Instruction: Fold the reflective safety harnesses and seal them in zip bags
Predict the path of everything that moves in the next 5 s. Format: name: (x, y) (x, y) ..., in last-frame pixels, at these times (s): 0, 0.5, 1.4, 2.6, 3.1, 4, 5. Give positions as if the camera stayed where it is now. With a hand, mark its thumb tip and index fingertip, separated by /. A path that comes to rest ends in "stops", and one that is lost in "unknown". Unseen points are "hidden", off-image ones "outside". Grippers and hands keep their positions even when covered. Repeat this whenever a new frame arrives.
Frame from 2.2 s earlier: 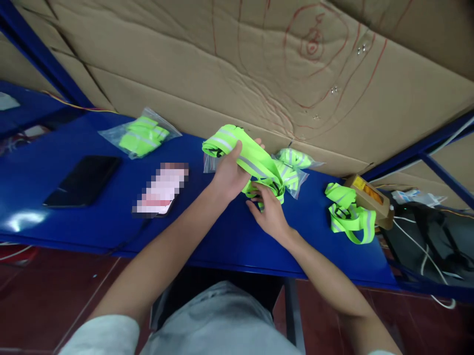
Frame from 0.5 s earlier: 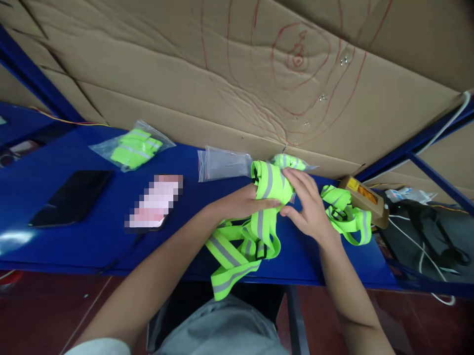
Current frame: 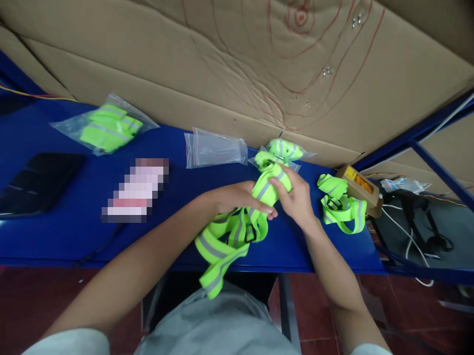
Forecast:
neon green reflective harness: (246, 217) (248, 216) (240, 229) (255, 219) (267, 200) (257, 189) (267, 193)
left hand: (276, 214)/(277, 209) (273, 222)/(276, 211) (267, 242)/(271, 239) (277, 228)/(279, 216) (263, 225)/(264, 216) (261, 206)/(260, 201) (262, 205)/(265, 195)
right hand: (270, 180)/(271, 166) (267, 180)/(267, 176) (253, 192)/(244, 210) (257, 199)/(256, 175) (284, 174)/(277, 179) (252, 198)/(265, 160) (274, 180)/(261, 179)

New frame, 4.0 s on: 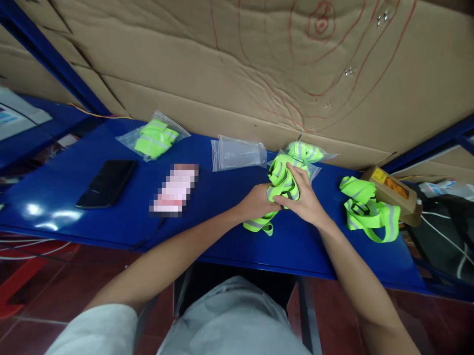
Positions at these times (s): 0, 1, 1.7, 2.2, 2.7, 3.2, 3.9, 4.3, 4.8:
neon green reflective harness: (277, 190) (287, 194) (277, 201) (262, 211) (271, 197) (293, 176) (290, 181) (279, 196) (283, 197)
clear zip bag: (241, 154) (241, 154) (241, 154) (241, 154) (241, 154) (254, 163) (275, 177) (265, 188) (259, 188)
left hand: (282, 207)/(280, 203) (282, 206)/(285, 196) (274, 197)/(279, 183) (258, 194)/(262, 187) (275, 208)/(276, 178) unknown
right hand: (273, 199)/(285, 163) (294, 181)/(281, 181) (281, 208)/(275, 192) (263, 218)/(256, 203) (274, 201)/(276, 177) (298, 173)/(292, 172) (290, 181)/(284, 175) (282, 191)/(276, 178) (276, 198)/(275, 181)

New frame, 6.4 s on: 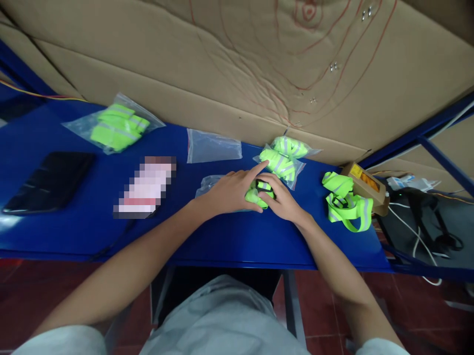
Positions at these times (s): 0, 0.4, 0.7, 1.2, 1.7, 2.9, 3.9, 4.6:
neon green reflective harness: (258, 194) (256, 192) (254, 185) (237, 187) (241, 190) (245, 199) stops
clear zip bag: (226, 192) (226, 192) (223, 184) (227, 188) (233, 192) (242, 197) stops
left hand: (261, 210)/(265, 163) (260, 206)/(261, 161) (260, 203)/(264, 160) (266, 202)/(279, 164) (260, 194)/(259, 184) (254, 170)/(260, 165) (250, 161)/(257, 173) (249, 162)/(253, 173)
right hand: (258, 195)/(252, 179) (263, 191)/(252, 177) (258, 187)/(262, 174) (263, 185)/(256, 178) (252, 206)/(251, 180) (267, 177)/(268, 180) (277, 174)/(278, 182) (274, 184)/(278, 189)

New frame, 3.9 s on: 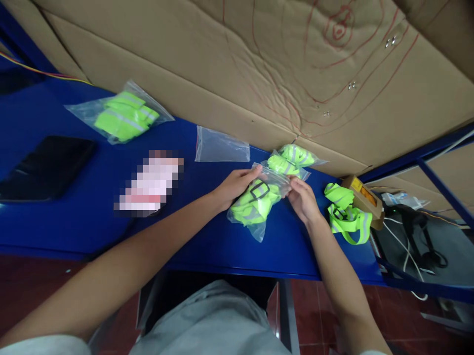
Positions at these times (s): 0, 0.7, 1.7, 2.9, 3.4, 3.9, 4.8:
neon green reflective harness: (255, 202) (264, 198) (277, 202) (280, 200) (280, 205) (280, 205) (279, 215)
clear zip bag: (258, 200) (267, 196) (283, 198) (286, 196) (285, 201) (284, 201) (281, 212)
left hand: (265, 166)/(267, 179) (263, 167)/(263, 178) (269, 169)/(265, 183) (269, 172)/(267, 182) (267, 176)/(266, 186) (269, 179)/(267, 190) (271, 188)/(270, 198)
right hand: (289, 182)/(287, 189) (284, 191)/(286, 196) (290, 198)/(291, 197) (289, 196)/(286, 200) (285, 197)/(286, 200) (281, 197)/(283, 200) (279, 198)/(281, 202)

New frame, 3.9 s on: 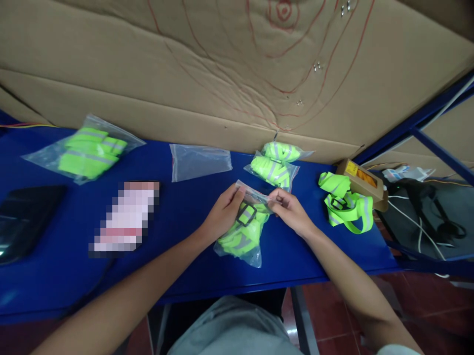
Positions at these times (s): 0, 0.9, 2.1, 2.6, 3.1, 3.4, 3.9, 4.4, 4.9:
neon green reflective harness: (244, 227) (242, 240) (244, 248) (304, 219) (292, 178) (284, 180) stops
neon green reflective harness: (346, 203) (346, 203) (346, 203) (346, 203) (346, 203) (346, 203) (346, 205) (306, 195) (284, 260)
clear zip bag: (244, 223) (242, 237) (244, 248) (303, 215) (291, 178) (287, 178) stops
clear zip bag: (199, 162) (199, 162) (199, 162) (199, 162) (208, 162) (216, 169) stops
left hand: (248, 187)/(250, 198) (253, 196)/(256, 205) (261, 206)/(260, 212) (221, 163)/(220, 159) (218, 182)/(214, 170) (226, 181)/(218, 167) (264, 225)/(276, 205) (259, 206)/(260, 188) (270, 248)/(281, 210)
right hand: (266, 203)/(270, 205) (264, 205)/(268, 207) (261, 209)/(266, 212) (297, 180)/(294, 184) (299, 175)/(297, 176) (306, 171)/(303, 169) (320, 183)/(328, 173) (323, 172)/(311, 171) (275, 205)/(265, 210)

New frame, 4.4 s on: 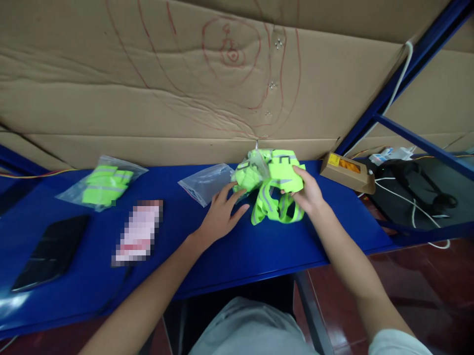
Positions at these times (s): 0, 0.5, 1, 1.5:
neon green reflective harness: (279, 187) (264, 245) (250, 232) (253, 233)
left hand: (246, 206)/(246, 190) (251, 235)/(255, 202) (239, 183)/(238, 197) (246, 213)/(243, 185)
right hand: (292, 166)/(285, 168) (254, 201)/(251, 207) (262, 204)/(266, 174) (255, 194)/(264, 205)

